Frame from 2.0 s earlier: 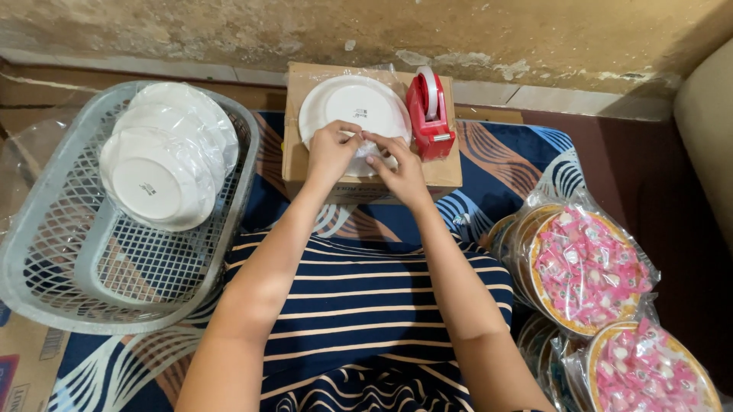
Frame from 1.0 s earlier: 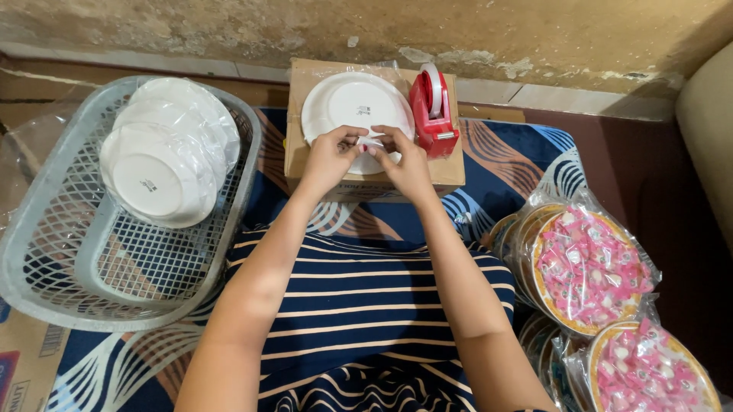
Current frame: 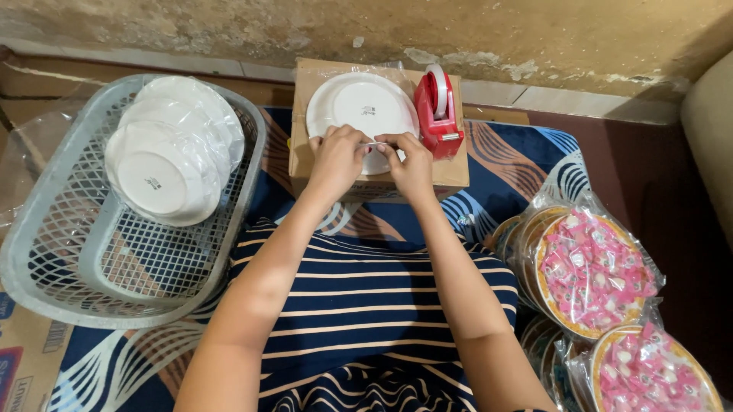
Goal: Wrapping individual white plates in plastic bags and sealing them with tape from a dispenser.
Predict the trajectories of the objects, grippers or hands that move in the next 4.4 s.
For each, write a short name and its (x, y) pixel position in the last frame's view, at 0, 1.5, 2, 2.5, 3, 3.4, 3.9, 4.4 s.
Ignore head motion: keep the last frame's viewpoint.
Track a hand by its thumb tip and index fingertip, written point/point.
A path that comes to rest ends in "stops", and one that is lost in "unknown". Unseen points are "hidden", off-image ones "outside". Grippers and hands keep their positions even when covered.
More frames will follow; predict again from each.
left hand: (362, 151)/(369, 146) (359, 158)/(361, 145) (362, 155)/(363, 144) (362, 156)/(363, 148) (360, 151)/(363, 146) (356, 148)/(358, 145) (359, 166)/(359, 159) (359, 153)/(353, 163)
right hand: (377, 146)/(378, 139) (373, 161)/(382, 137) (389, 155)/(387, 149) (377, 157)/(382, 156) (375, 158)/(370, 148) (374, 162)/(370, 148) (375, 163)/(375, 158) (374, 156)/(378, 155)

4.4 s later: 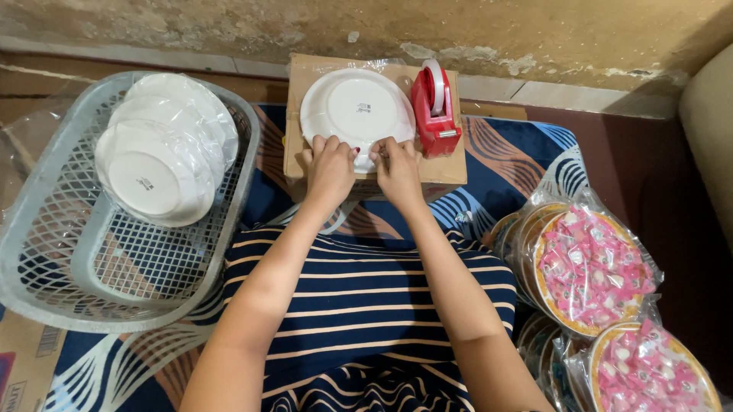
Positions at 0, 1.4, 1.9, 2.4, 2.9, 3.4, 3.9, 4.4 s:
white plate in clear plastic bag: (357, 117) (347, 111) stops
left hand: (355, 151)/(350, 161) (357, 148)/(354, 135) stops
right hand: (371, 154)/(375, 153) (376, 160)/(377, 142) (376, 165)/(380, 137) (469, 129)/(468, 121) (445, 129)/(448, 128) (459, 129)/(454, 130) (453, 149)/(452, 154) (449, 150)/(446, 151)

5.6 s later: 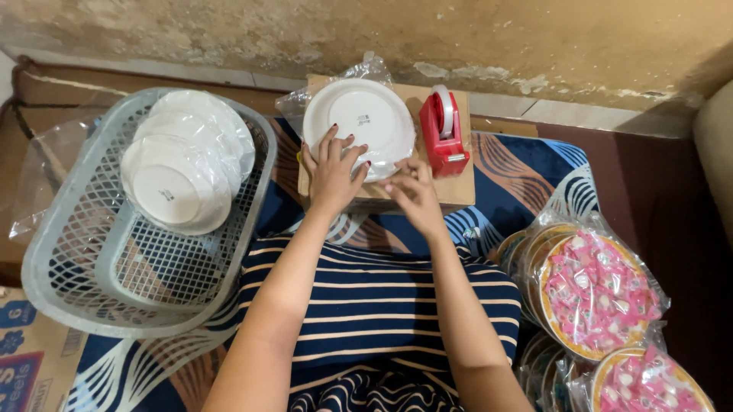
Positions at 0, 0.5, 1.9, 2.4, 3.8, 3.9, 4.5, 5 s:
white plate in clear plastic bag: (359, 128) (362, 127) (364, 126) (366, 127) (339, 136) stops
left hand: (365, 164)/(364, 153) (365, 164)/(366, 151) (367, 164)/(367, 152) (367, 165)/(368, 152) (375, 186)/(371, 182) (374, 186)/(373, 183) (370, 184)/(372, 171) (365, 185)/(359, 152)
right hand: (386, 189)/(382, 181) (374, 170)/(379, 163) (371, 153)/(391, 143) (373, 168)/(390, 147) (380, 180)/(381, 170) stops

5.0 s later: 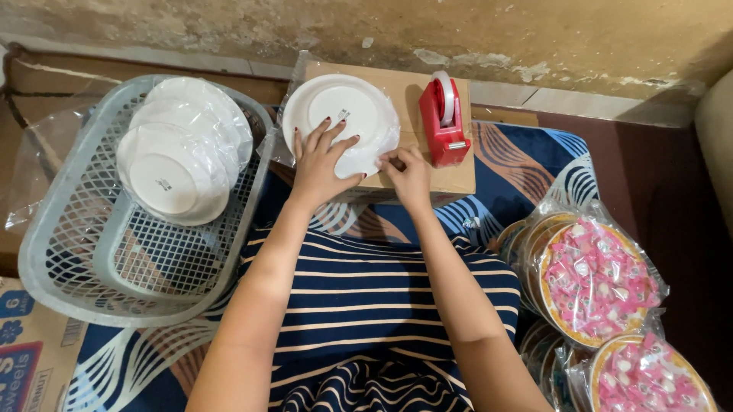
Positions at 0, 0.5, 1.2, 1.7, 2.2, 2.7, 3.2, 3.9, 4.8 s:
right hand: (378, 165)/(383, 159) (378, 163)/(391, 146) (382, 156)/(394, 143) (477, 136)/(473, 132) (456, 137)/(456, 138) (467, 149)/(465, 150) (462, 163)/(464, 167) (461, 165)/(462, 167) (463, 169)/(466, 177)

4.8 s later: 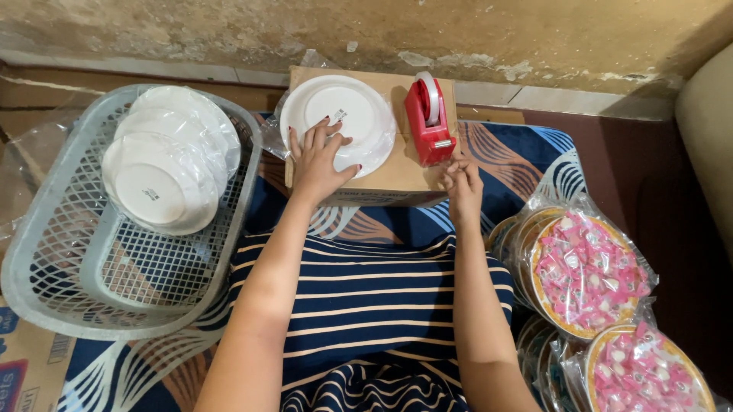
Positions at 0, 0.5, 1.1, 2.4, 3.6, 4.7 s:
white plate in clear plastic bag: (337, 126) (336, 126) (335, 125) (339, 132) (354, 130) (348, 128)
left hand: (358, 167)/(349, 145) (358, 167)/(348, 145) (357, 167)/(348, 145) (351, 184)/(358, 149) (365, 177)/(359, 182) (359, 181)/(360, 170)
right hand: (449, 167)/(453, 175) (372, 173)/(373, 166) (369, 161)/(369, 156) (368, 163)/(372, 144) (369, 175)/(373, 173) (374, 174)/(375, 168)

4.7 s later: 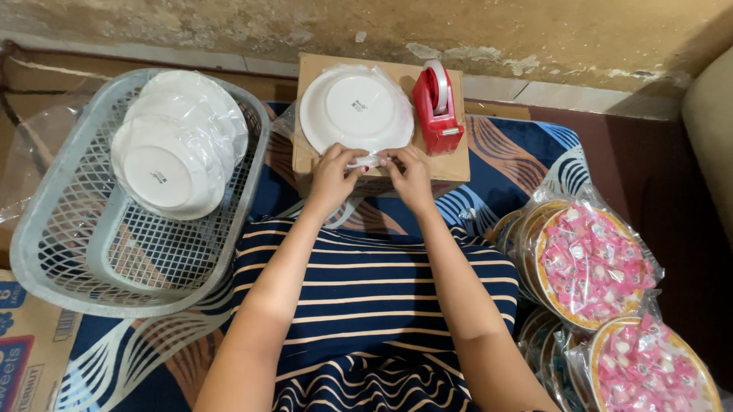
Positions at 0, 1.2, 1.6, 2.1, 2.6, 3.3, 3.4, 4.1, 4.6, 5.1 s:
left hand: (366, 168)/(367, 156) (367, 161)/(361, 164) (367, 154)/(360, 162) (369, 151)/(369, 135) stops
right hand: (381, 161)/(381, 155) (381, 152)/(385, 154) (381, 151)/(386, 153) (383, 148)/(389, 151) (383, 147)/(398, 145) (474, 123)/(475, 130) (467, 113)/(467, 120) (455, 120)/(457, 124) (469, 136)/(469, 136) (455, 146)/(454, 149)

